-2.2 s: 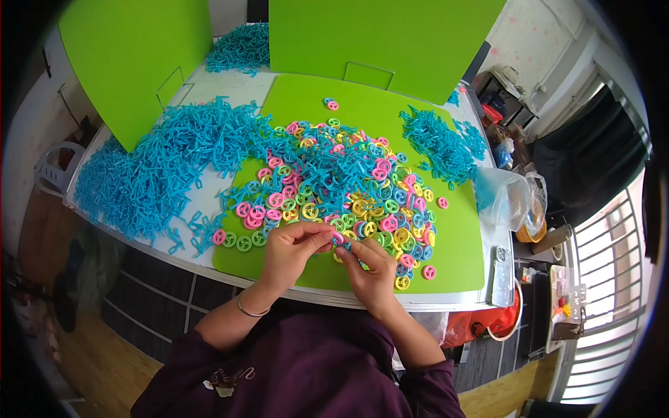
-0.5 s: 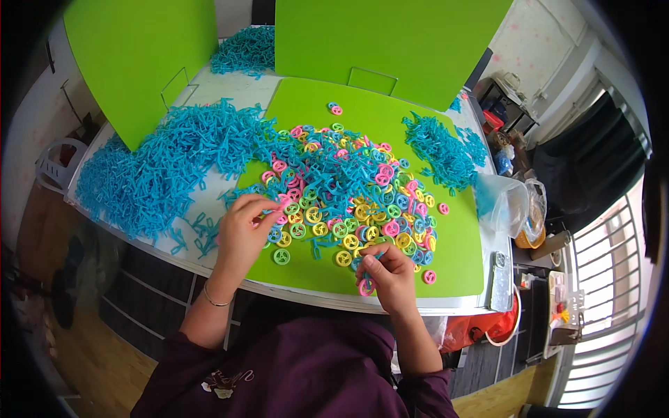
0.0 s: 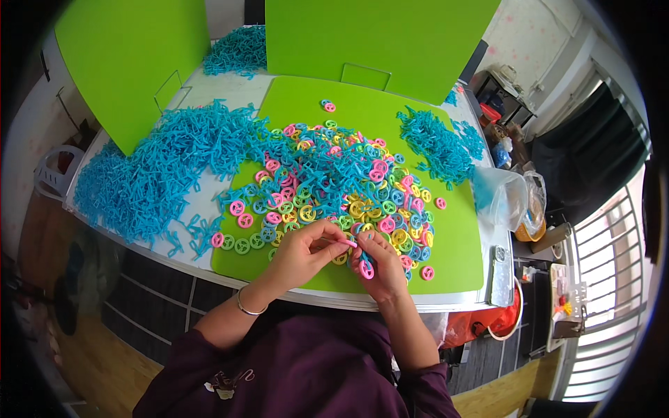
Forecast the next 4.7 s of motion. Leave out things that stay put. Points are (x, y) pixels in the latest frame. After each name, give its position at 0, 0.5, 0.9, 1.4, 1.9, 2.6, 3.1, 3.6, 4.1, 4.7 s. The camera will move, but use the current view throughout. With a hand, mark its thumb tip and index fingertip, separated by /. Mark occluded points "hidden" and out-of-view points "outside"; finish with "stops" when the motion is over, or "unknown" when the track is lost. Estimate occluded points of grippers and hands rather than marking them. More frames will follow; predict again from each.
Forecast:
pink plastic wheel: (366, 270) (360, 273) (349, 276) (350, 276) (337, 272) hidden hidden hidden hidden hidden
pink plastic wheel: (349, 242) (346, 242) (345, 243) (342, 239) (343, 243) (399, 318) hidden hidden hidden hidden
blue plastic bike frame: (364, 256) (359, 257) (351, 261) (353, 261) (350, 257) (409, 323) hidden hidden hidden hidden
blue plastic bike frame: hidden hidden hidden hidden hidden hidden hidden (357, 231) (353, 226) (341, 226)
left hand: (342, 245)/(344, 236) (336, 243)/(339, 237) (333, 243)/(336, 238) (335, 237)/(335, 236) (335, 238)/(338, 235) (321, 223)/(324, 209) (317, 220)/(321, 209) (327, 227)/(333, 221) stops
right hand: (366, 233)/(363, 237) (362, 236)/(359, 242) (356, 239)/(353, 241) (353, 243)/(352, 243) (346, 247)/(354, 244) (411, 324)/(411, 307) (383, 230)/(381, 220) (355, 237)/(359, 228) (349, 235)/(351, 224) (340, 237)/(338, 223)

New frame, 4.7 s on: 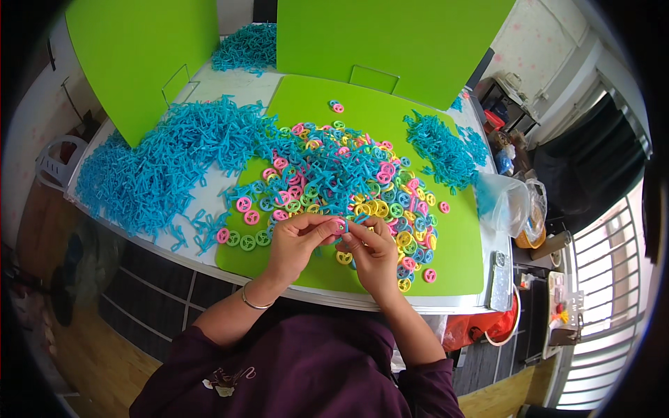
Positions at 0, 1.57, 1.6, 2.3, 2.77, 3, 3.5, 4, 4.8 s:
pink plastic wheel: (339, 226) (340, 229) (340, 229) (370, 244) (390, 255) (388, 255) (384, 260) (374, 269) (361, 267)
blue plastic bike frame: (347, 226) (348, 235) (347, 235) (337, 254) (392, 232) (390, 236) (383, 241) (372, 254) (361, 252)
pink plastic wheel: (223, 235) (223, 235) (223, 235) (223, 235) (223, 235) (222, 235) (222, 235) (340, 235) (354, 236)
left hand: (331, 224)/(336, 220) (330, 230)/(334, 225) (330, 230)/(334, 226) (332, 227)/(338, 220) (284, 219)/(279, 211) (238, 222)/(233, 212) (221, 240)/(217, 225) (335, 241)/(339, 233) (343, 236)/(353, 224)
right hand: (346, 237)/(344, 223) (347, 242)/(347, 222) (348, 242)/(348, 222) (353, 255)/(343, 247) (400, 223)/(392, 219) (397, 222)/(392, 218) (386, 226)/(383, 222) (367, 232)/(364, 235) (363, 229)/(360, 236)

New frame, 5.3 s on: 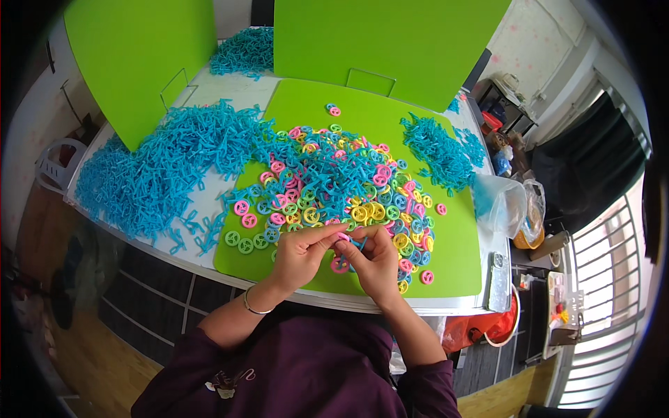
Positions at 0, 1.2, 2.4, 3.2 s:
pink plastic wheel: (340, 264) (341, 270) (345, 278) (338, 262)
blue plastic bike frame: (352, 249) (356, 251) (351, 264) (350, 256)
left hand: (335, 235)/(343, 224) (340, 252)/(333, 211) (336, 244)/(342, 233) (338, 249)/(345, 226)

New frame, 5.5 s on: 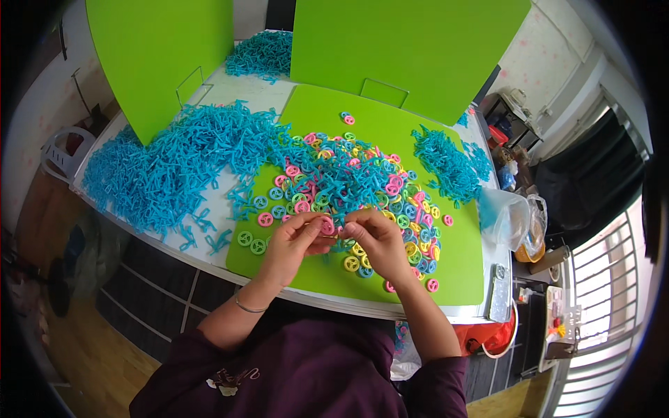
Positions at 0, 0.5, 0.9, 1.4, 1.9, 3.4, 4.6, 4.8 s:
pink plastic wheel: (326, 226) (337, 225) (337, 230) (342, 230) hidden (355, 254) hidden hidden
pink plastic wheel: (266, 219) (266, 219) (266, 219) (266, 219) (266, 219) (342, 235) hidden hidden
blue plastic bike frame: (342, 230) (348, 233) (348, 235) (343, 235) (341, 251) (352, 238) hidden hidden
green plastic wheel: (258, 247) (258, 247) (258, 247) (258, 247) (258, 247) (258, 247) (286, 240) (290, 229)
left hand: (316, 220)/(326, 217) (327, 222)/(332, 220) (330, 228)/(333, 227) (334, 231)/(337, 224) (323, 233)/(328, 228) (334, 226)/(330, 235) (284, 247)/(279, 235) (288, 237)/(283, 230)
right hand: (345, 229)/(347, 218) (347, 234)/(342, 223) (340, 242)/(338, 232) (341, 243)/(345, 220) (349, 256)/(341, 251) (353, 229)/(356, 232) (421, 338)/(422, 319) (348, 268)/(345, 258)

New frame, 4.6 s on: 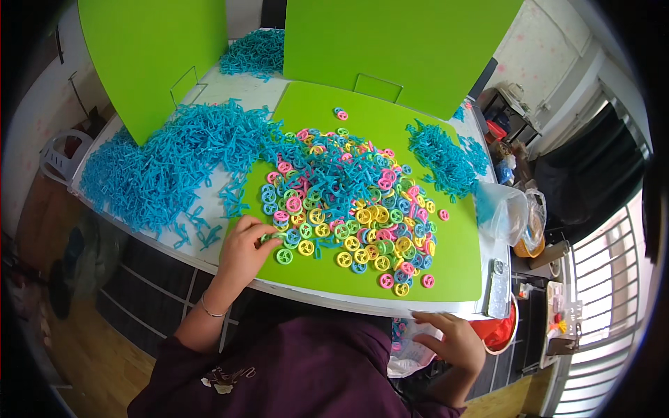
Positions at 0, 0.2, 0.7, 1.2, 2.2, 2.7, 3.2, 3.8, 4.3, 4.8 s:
green plastic wheel: (278, 237) (282, 226) (296, 210) (317, 217) (338, 229) (339, 232) (343, 225) (344, 236) hidden hidden
green plastic wheel: hidden hidden hidden (301, 235) hidden hidden hidden (324, 233) (328, 224) (340, 227)
blue plastic bike frame: (324, 247) (324, 247) (324, 253) (349, 226) (349, 239) (350, 237) (354, 242) (343, 227) (359, 227) (348, 226)
left hand: (276, 244)/(272, 232) (281, 234)/(276, 227) (291, 213)/(300, 211) (309, 214)/(315, 222) (331, 228)/(337, 240) (332, 227)/(333, 244) (335, 227)/(334, 223) (330, 222)/(334, 231) (324, 221)/(333, 206) (328, 227)/(334, 220)
right hand: (416, 335)/(417, 316) (340, 265)/(337, 254) (327, 260)/(321, 246) (353, 234)/(352, 223) (348, 230)/(345, 224) (350, 229)/(346, 226) (362, 223)/(347, 220) (354, 252)/(335, 247) (355, 235)/(357, 224) (345, 239)/(345, 226)

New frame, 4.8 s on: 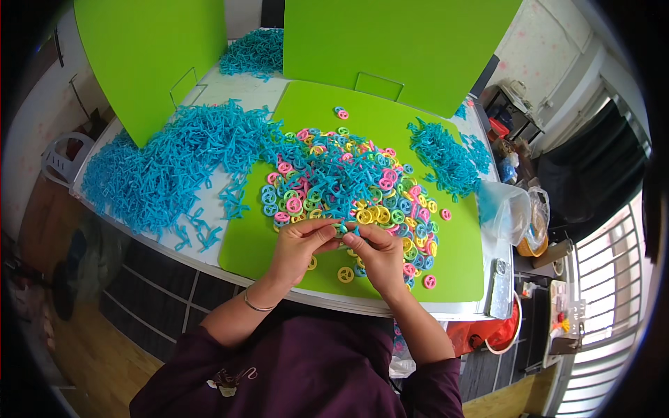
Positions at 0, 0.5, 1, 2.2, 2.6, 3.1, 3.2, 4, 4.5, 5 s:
green plastic wheel: (341, 228) (341, 231) (409, 314) hidden hidden hidden hidden hidden hidden hidden
blue plastic bike frame: (349, 227) (347, 235) (420, 314) hidden hidden hidden hidden hidden hidden hidden
blue plastic wheel: hidden (269, 209) (272, 210) (335, 218) (338, 222) (335, 229) (334, 228) (334, 249) (334, 263) (335, 257)
blue plastic bike frame: hidden hidden hidden (358, 222) (354, 225) (343, 235) (342, 234) (330, 250) (348, 250) (344, 244)
blue plastic wheel: hidden hidden hidden (268, 197) (268, 197) (268, 197) (268, 197) (268, 197) (273, 202) (345, 228)
left hand: (329, 228)/(335, 220) (331, 231)/(338, 221) (285, 220)/(281, 201) (325, 217)/(330, 209) (328, 221)/(333, 216) (325, 226)/(331, 219) (325, 226)/(330, 219) (318, 232)/(322, 225) (277, 212)/(274, 190) (333, 234)/(337, 223)
right hand: (346, 240)/(346, 226) (347, 242)/(348, 223) (414, 325)/(414, 311) (351, 224)/(348, 213) (352, 228)/(345, 220) (337, 241)/(341, 225) (337, 241)/(342, 223) (345, 268)/(331, 255) (356, 249)/(351, 231) (351, 237)/(347, 224)

